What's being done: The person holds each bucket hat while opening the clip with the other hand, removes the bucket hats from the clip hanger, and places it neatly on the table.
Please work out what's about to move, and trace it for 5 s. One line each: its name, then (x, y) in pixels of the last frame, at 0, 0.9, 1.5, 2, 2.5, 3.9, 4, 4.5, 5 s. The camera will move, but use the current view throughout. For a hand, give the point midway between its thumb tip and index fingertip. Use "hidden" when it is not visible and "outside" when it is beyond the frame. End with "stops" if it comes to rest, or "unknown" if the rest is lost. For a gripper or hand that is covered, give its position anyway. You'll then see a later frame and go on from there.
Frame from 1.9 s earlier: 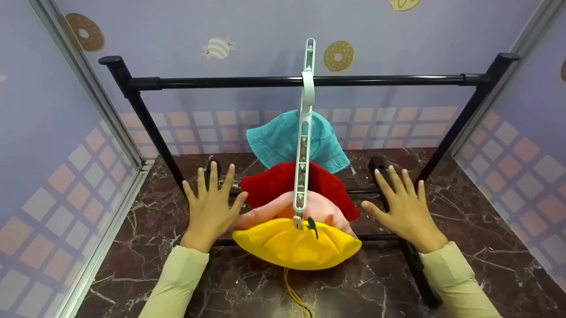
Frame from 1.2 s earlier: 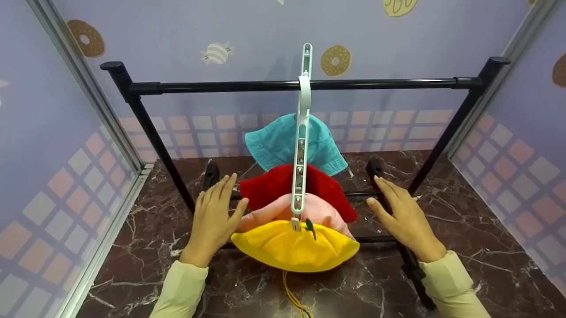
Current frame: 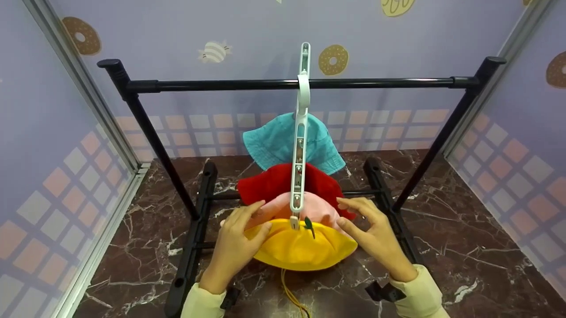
yellow bucket hat: (297, 246) (297, 246) (297, 248) (300, 250) (301, 251) (304, 253) stops
left hand: (266, 210) (283, 218) (287, 219) (292, 220) (295, 223) (297, 225) stops
right hand: (335, 208) (309, 211) (300, 213) (295, 212) (297, 211) (302, 211) stops

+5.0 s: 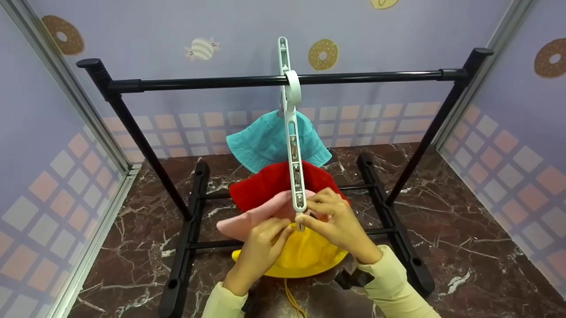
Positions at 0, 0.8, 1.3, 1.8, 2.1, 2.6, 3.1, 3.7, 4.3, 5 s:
yellow bucket hat: (298, 253) (298, 254) (298, 254) (298, 255) (299, 256) (300, 257) (300, 257) (300, 259) (300, 260) (301, 264)
left hand: (290, 225) (291, 227) (291, 227) (292, 228) (293, 228) (294, 231) (294, 232) (296, 234) stops
right hand: (295, 210) (296, 209) (295, 209) (296, 213) (297, 212) (298, 216) (298, 215) (298, 215) (300, 214) (306, 214)

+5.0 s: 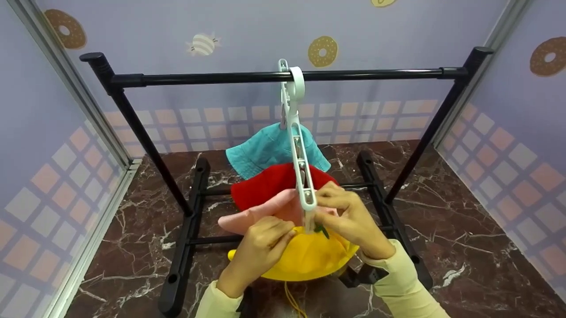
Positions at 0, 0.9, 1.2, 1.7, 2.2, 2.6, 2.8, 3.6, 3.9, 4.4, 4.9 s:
yellow bucket hat: (300, 254) (287, 252) (282, 253) (274, 254) (261, 257) (247, 255) (238, 255) (212, 258) (198, 261) (178, 266) (159, 268)
left hand: (295, 229) (279, 226) (275, 227) (269, 230) (254, 229) (230, 226) (220, 225) (184, 227) (168, 228) (148, 231) (121, 236)
right hand: (304, 205) (302, 207) (299, 206) (296, 202) (301, 202) (300, 207) (300, 207) (311, 207) (319, 205) (325, 204) (329, 204)

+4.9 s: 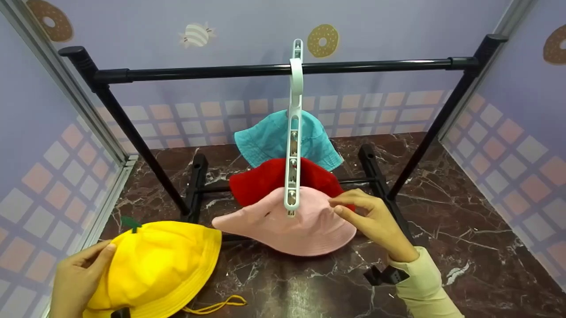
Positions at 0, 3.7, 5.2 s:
yellow bucket hat: (155, 269) (130, 280) (124, 281)
left hand: (114, 238) (74, 284) (211, 203)
right hand: (329, 203) (337, 202) (326, 187)

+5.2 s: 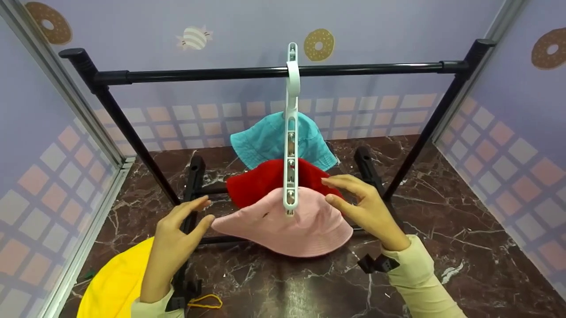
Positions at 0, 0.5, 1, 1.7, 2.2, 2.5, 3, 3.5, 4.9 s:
left hand: (209, 204) (239, 199) (255, 195) (274, 193) (280, 190) (283, 189) (284, 190) (285, 191) (286, 195)
right hand: (322, 187) (311, 181) (305, 180) (293, 179) (291, 176) (291, 175) stops

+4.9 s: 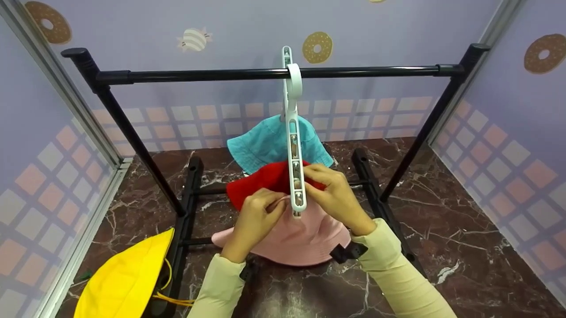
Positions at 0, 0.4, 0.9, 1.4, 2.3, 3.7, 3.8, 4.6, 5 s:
pink bucket hat: (289, 232) (289, 233) (287, 234) (286, 236) (282, 240) (274, 252) (273, 254) (269, 268) (265, 273)
left hand: (285, 195) (285, 196) (284, 197) (281, 199) (276, 204) (266, 216) (265, 218) (265, 231) (256, 235)
right hand: (293, 173) (293, 173) (294, 173) (294, 174) (293, 176) (313, 183) (315, 183) (324, 190) (326, 193)

